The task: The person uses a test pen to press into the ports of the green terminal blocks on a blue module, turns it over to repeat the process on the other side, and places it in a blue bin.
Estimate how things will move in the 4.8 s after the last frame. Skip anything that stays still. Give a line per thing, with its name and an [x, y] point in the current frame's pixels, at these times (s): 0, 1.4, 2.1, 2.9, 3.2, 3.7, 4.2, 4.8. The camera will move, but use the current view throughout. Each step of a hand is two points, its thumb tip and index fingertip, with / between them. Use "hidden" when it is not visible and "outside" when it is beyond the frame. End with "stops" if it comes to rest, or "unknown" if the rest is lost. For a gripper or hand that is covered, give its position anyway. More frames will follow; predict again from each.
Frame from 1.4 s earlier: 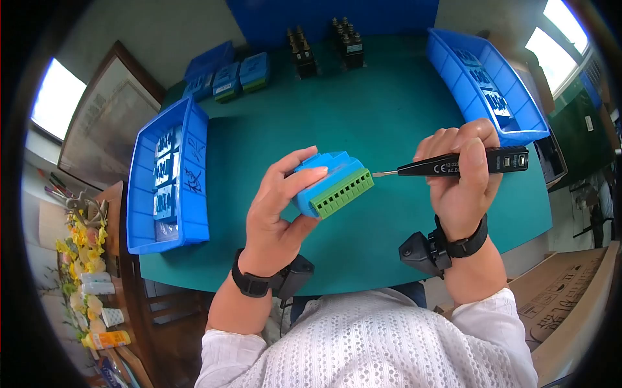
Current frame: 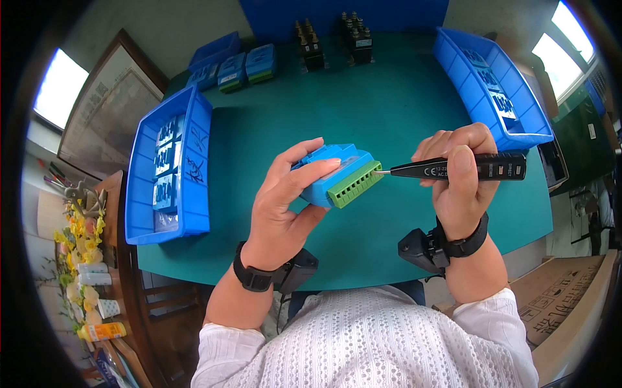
blue module with green terminal blocks: [338, 173] [339, 175] [338, 175] [334, 176] [331, 171] [324, 175] [318, 168] [328, 176]
black test pen: [459, 168] [449, 175] [438, 181] [418, 189] [442, 157] [426, 122] [422, 117] [430, 121]
left hand: [328, 200]/[338, 166] [328, 202]/[339, 167] [327, 201]/[343, 168] [326, 201]/[336, 168] [328, 198]/[328, 160] [300, 162]/[317, 149] [297, 159]/[318, 148] [308, 167]/[318, 148]
right hand: [460, 151]/[450, 151] [456, 161]/[444, 158] [444, 169]/[434, 162] [433, 180]/[417, 165] [473, 132]/[440, 135] [440, 110]/[417, 108] stops

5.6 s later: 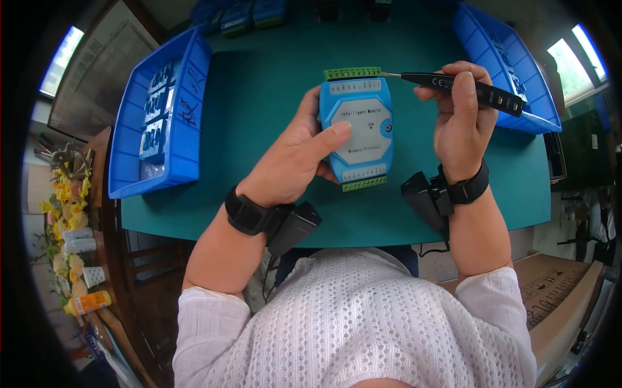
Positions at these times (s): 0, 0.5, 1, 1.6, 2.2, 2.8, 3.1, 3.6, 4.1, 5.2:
black test pen: [459, 87] [460, 92] [456, 92] [454, 92] [443, 102] [447, 101] [449, 99] [453, 103] [445, 107] [442, 109]
left hand: [349, 120]/[339, 92] [353, 121]/[338, 88] [355, 121]/[338, 88] [350, 113]/[334, 84] [354, 116]/[339, 86] [357, 120]/[342, 85] [358, 123]/[342, 88] [360, 126]/[344, 86] [358, 123]/[342, 88] [361, 127]/[345, 88]
right hand: [464, 75]/[445, 68] [457, 78]/[446, 69] [450, 81]/[441, 70] [433, 85]/[437, 72] [412, 93]/[422, 82] [416, 95]/[426, 81] [421, 91]/[430, 82] [421, 95]/[435, 80] [409, 105]/[425, 84] [407, 114]/[425, 87]

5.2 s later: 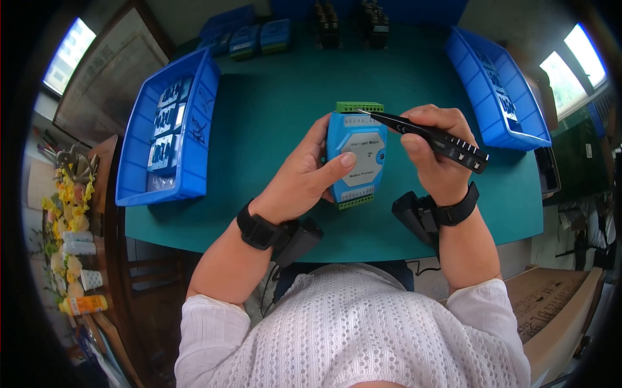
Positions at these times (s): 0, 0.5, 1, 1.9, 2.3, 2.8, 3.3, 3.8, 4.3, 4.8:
blue module with green terminal blocks: [357, 156] [357, 157] [358, 158] [322, 126] [306, 108] [301, 106] [300, 106] stops
black test pen: [428, 136] [423, 138] [424, 140] [441, 106] [431, 110] [424, 126] [417, 160] [420, 163] [414, 164] [408, 163]
left hand: [357, 152]/[344, 116] [357, 153]/[346, 116] [358, 155]/[348, 118] [293, 108]/[326, 110] [279, 105]/[293, 97] [245, 101]/[314, 92] [233, 108]/[321, 95] [233, 114]/[324, 109] [234, 113]/[325, 111] [242, 109]/[320, 108]
right hand: [397, 141]/[413, 117] [388, 143]/[405, 119] [390, 148]/[406, 122] [453, 95]/[433, 91] [448, 97]/[415, 98] [431, 117]/[406, 111] [406, 177]/[396, 148] [398, 188]/[391, 152] [384, 182]/[379, 154] [364, 177]/[370, 155]

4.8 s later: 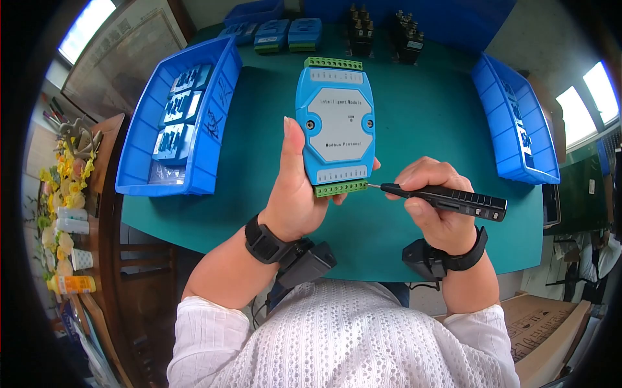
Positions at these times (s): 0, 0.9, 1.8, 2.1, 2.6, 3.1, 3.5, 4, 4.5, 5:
blue module with green terminal blocks: [336, 125] [338, 126] [340, 127] [339, 127] [340, 128] [342, 129] [345, 131] stops
black test pen: [442, 198] [437, 198] [432, 207] [427, 216] [430, 217] [429, 223] [428, 219] [425, 220] [429, 224] [419, 225]
left hand: [276, 114]/[356, 123] [279, 115]/[357, 124] [285, 115]/[357, 125] [289, 115]/[358, 126] [283, 115]/[359, 127] [292, 117]/[363, 129] [297, 117]/[364, 131] stops
right hand: [396, 206]/[405, 184] [393, 205]/[399, 189] [391, 211]/[397, 197] [387, 214]/[391, 206] [390, 213]/[396, 207] [391, 216]/[397, 211] [388, 217]/[393, 204] [383, 222]/[390, 206] [378, 232]/[396, 204] [376, 226]/[384, 210]

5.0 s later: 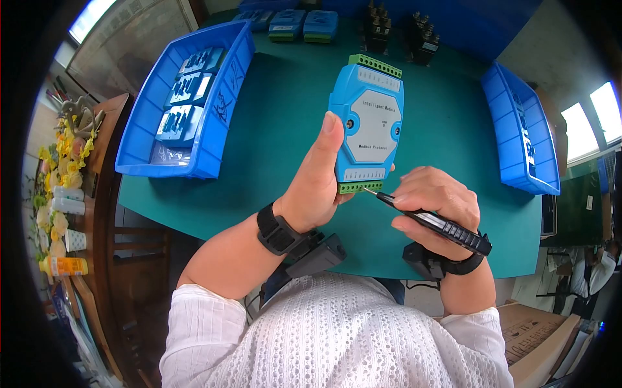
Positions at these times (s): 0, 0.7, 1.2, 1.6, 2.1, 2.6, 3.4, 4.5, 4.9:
black test pen: [431, 221] [429, 229] [425, 229] [428, 232] [424, 228] [422, 230] [421, 230] [419, 228] [475, 190]
left hand: [321, 106]/[381, 121] [328, 109]/[383, 123] [326, 108]/[384, 122] [332, 108]/[385, 122] [331, 113]/[383, 122] [336, 112]/[383, 123] [333, 113]/[382, 122] [335, 114]/[383, 123] [312, 104]/[382, 125]
right hand: [389, 220]/[400, 204] [393, 214]/[400, 211] [388, 214]/[395, 208] [389, 216]/[400, 213] [387, 216]/[395, 210] [385, 215]/[395, 209] [382, 217]/[392, 211] [382, 220]/[390, 210] [462, 179]/[452, 171]

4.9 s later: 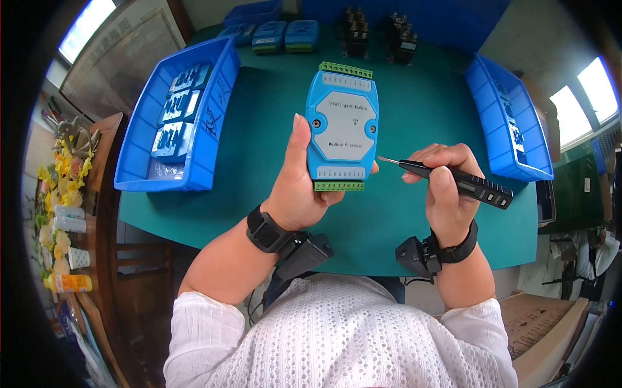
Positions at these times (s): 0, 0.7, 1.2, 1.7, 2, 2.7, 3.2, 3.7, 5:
blue module with green terminal blocks: [343, 126] [364, 147] [350, 126] [336, 125] stops
black test pen: [451, 180] [469, 151] [468, 149] [452, 188] [441, 193] [438, 192] [432, 193] [434, 194] [425, 199]
left hand: [288, 113]/[358, 127] [311, 123]/[378, 141] [301, 113]/[367, 130] [293, 111]/[360, 119] stops
right hand: [436, 170]/[427, 164] [464, 133]/[445, 131] [460, 133]/[447, 129] [435, 181]/[432, 167] [410, 186]/[418, 170] [397, 185]/[415, 167] [389, 187]/[409, 168] [390, 190]/[406, 170] [382, 193]/[399, 176]

